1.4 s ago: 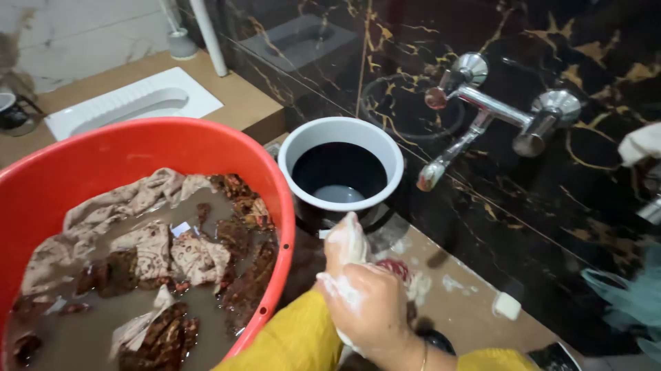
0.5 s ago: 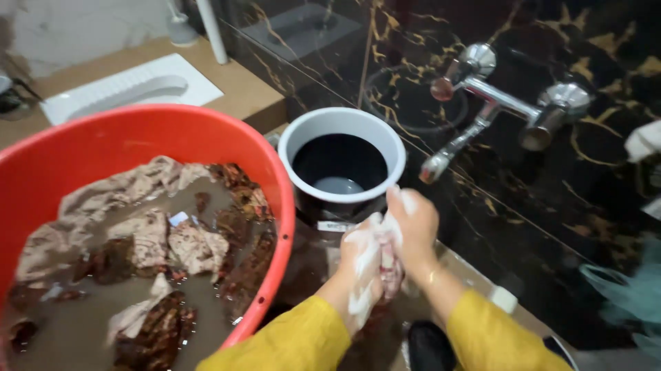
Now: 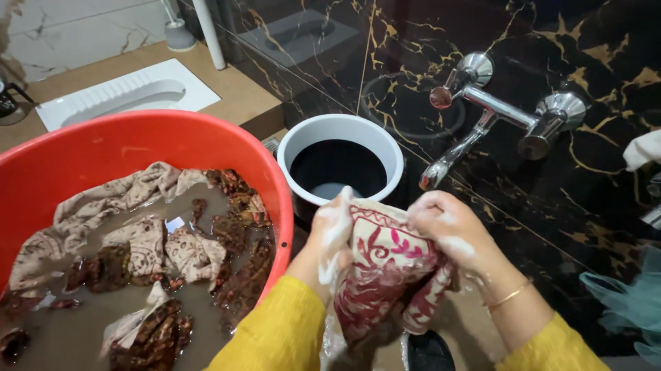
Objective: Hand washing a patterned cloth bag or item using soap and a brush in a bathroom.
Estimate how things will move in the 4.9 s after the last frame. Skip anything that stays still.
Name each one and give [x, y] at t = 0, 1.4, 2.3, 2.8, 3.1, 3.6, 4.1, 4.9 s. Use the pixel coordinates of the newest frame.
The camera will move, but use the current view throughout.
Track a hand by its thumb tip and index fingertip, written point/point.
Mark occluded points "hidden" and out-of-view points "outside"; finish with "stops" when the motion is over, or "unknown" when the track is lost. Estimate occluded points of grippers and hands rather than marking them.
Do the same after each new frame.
red and cream patterned cloth bag: [386, 266] [397, 287] [384, 291] [397, 278] [384, 289] [415, 266] [443, 249] [394, 274]
left hand: [350, 189]/[365, 200] [388, 227]/[398, 240] [368, 212]/[368, 225] [394, 224]/[403, 241] [381, 229]/[391, 239] [400, 245]/[391, 252] [384, 213]/[389, 217] [380, 224]/[385, 226]
right hand: [414, 209]/[415, 208] [380, 199]/[390, 204] [352, 263]/[361, 264] [392, 211]/[392, 216] [362, 250]/[370, 246] [484, 174]/[463, 191] [519, 203]/[527, 182] [393, 203]/[402, 224]

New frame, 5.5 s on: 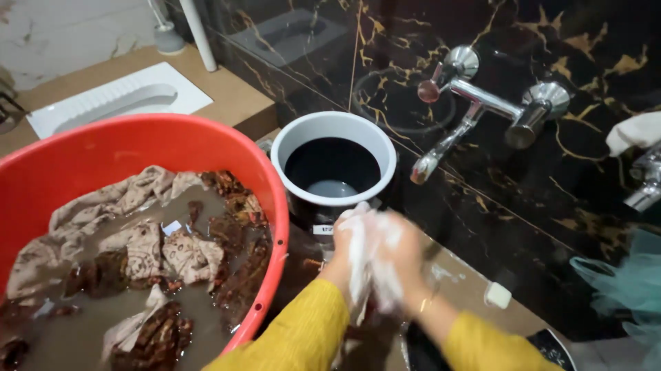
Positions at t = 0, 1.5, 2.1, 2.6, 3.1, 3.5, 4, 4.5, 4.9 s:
red and cream patterned cloth bag: [370, 283] [396, 265] [383, 265] [367, 276] [368, 276] [376, 262] [354, 280] [369, 282] [395, 244]
left hand: [363, 205]/[370, 214] [411, 217]/[404, 219] [369, 203]/[379, 209] [370, 209]/[371, 216] [351, 205]/[356, 216] [349, 174]/[368, 181] [381, 194]/[382, 190] [356, 174]/[368, 178] [412, 252]/[382, 198]
right hand: [369, 224]/[368, 235] [401, 247]/[389, 216] [371, 201]/[375, 217] [372, 206]/[373, 225] [367, 225]/[365, 236] [384, 187]/[368, 195] [337, 251]/[347, 224] [360, 232]/[357, 236] [394, 190]/[383, 195]

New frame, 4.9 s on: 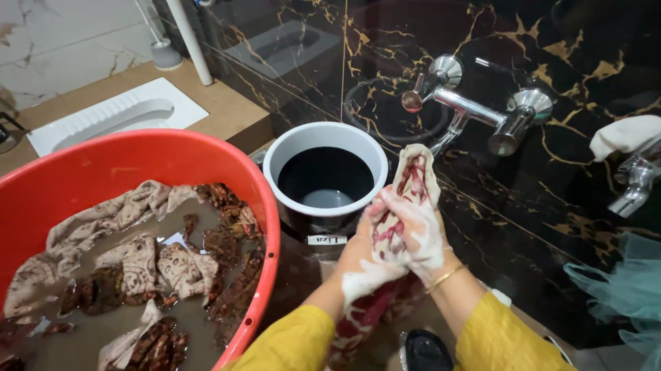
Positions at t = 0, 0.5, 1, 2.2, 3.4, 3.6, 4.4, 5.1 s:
red and cream patterned cloth bag: [390, 253] [392, 255] [361, 212] [364, 210] [381, 211] [385, 209] [368, 219] [384, 217]
left hand: [408, 261]/[378, 206] [404, 253]/[399, 231] [383, 212]/[350, 184] [381, 248]/[377, 229] [405, 266]/[410, 243] [406, 266]/[405, 248] [339, 200]/[340, 190] [314, 191]/[308, 162]
right hand: [388, 198]/[378, 204] [381, 204]/[379, 190] [362, 233]/[370, 189] [378, 272]/[371, 210] [383, 229]/[372, 219] [387, 227]/[380, 225] [389, 219]/[366, 206] [453, 176]/[423, 180]

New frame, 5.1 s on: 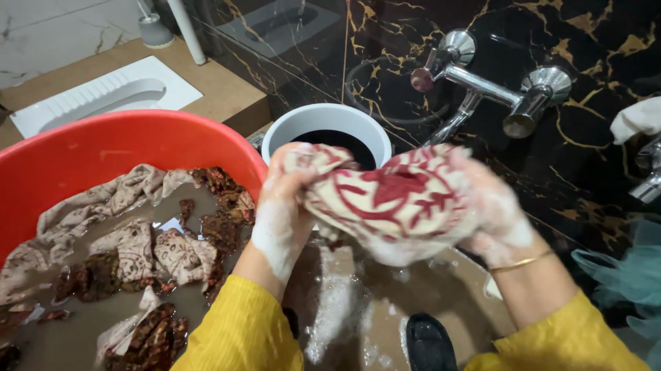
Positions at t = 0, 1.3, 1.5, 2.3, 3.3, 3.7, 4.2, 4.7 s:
red and cream patterned cloth bag: [384, 201] [421, 206] [420, 209] [423, 215] [380, 251] [368, 252] [360, 256] [376, 255]
left hand: [312, 175]/[305, 144] [404, 241]/[398, 219] [421, 236]/[405, 222] [424, 232]/[415, 229] [373, 194]/[375, 182] [358, 182]/[369, 165] [358, 194]/[369, 188] [365, 196]/[379, 197]
right hand: [456, 157]/[425, 162] [488, 150]/[465, 142] [491, 154]/[463, 142] [488, 156]/[467, 142] [405, 187]/[398, 171] [379, 200]/[364, 192] [377, 194]/[367, 194] [371, 188]/[376, 207]

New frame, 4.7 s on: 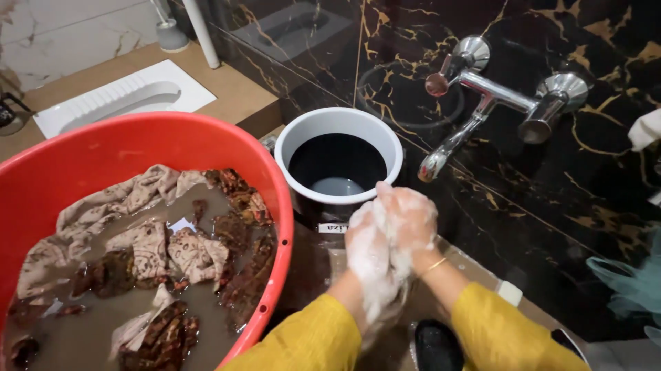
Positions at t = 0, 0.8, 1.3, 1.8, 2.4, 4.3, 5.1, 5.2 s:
red and cream patterned cloth bag: [384, 263] [358, 287] [383, 292] [367, 254] [380, 251] [390, 264] [387, 257] [381, 258]
left hand: [374, 204]/[388, 205] [370, 201]/[381, 203] [395, 205]/[403, 206] [345, 176]/[364, 179] [364, 188]/[364, 177] [380, 197]/[391, 200] [371, 190]/[372, 185] [369, 187]/[373, 184]
right hand: [380, 196]/[385, 214] [363, 219]/[360, 223] [386, 194]/[382, 201] [395, 226]/[384, 229] [394, 205]/[397, 193] [402, 197]/[386, 198] [394, 245]/[397, 220] [395, 251]/[393, 229]

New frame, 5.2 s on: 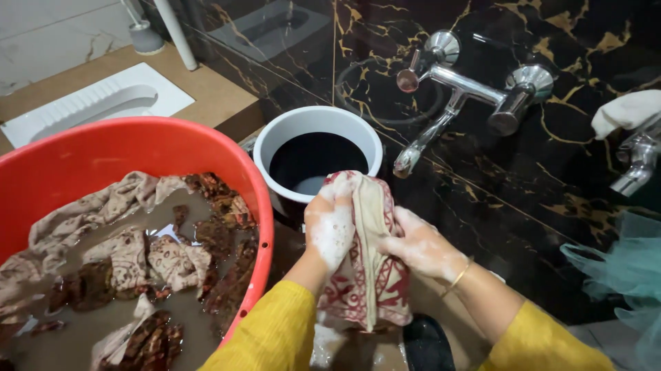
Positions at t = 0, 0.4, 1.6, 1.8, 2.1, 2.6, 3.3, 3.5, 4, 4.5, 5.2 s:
red and cream patterned cloth bag: [364, 253] [360, 234] [350, 250] [351, 255] [352, 247] [377, 246] [357, 271] [352, 289] [344, 283] [376, 271] [361, 266]
left hand: [348, 183]/[352, 180] [336, 179]/[313, 178] [336, 193]/[349, 189] [343, 191]/[353, 186] [330, 183]/[336, 173] [374, 203]/[369, 214] [362, 228]/[363, 235] [339, 212]/[331, 214] [370, 214]/[378, 223] [367, 220]/[360, 182] [352, 213]/[351, 208]
right hand: [376, 246]/[375, 224] [390, 189]/[365, 181] [376, 209]/[369, 208] [364, 214]/[364, 212] [375, 207]/[371, 208] [400, 174]/[375, 183] [354, 208]/[361, 226] [347, 226]/[352, 228] [344, 224]/[344, 230] [391, 223]/[374, 201] [388, 190]/[382, 195]

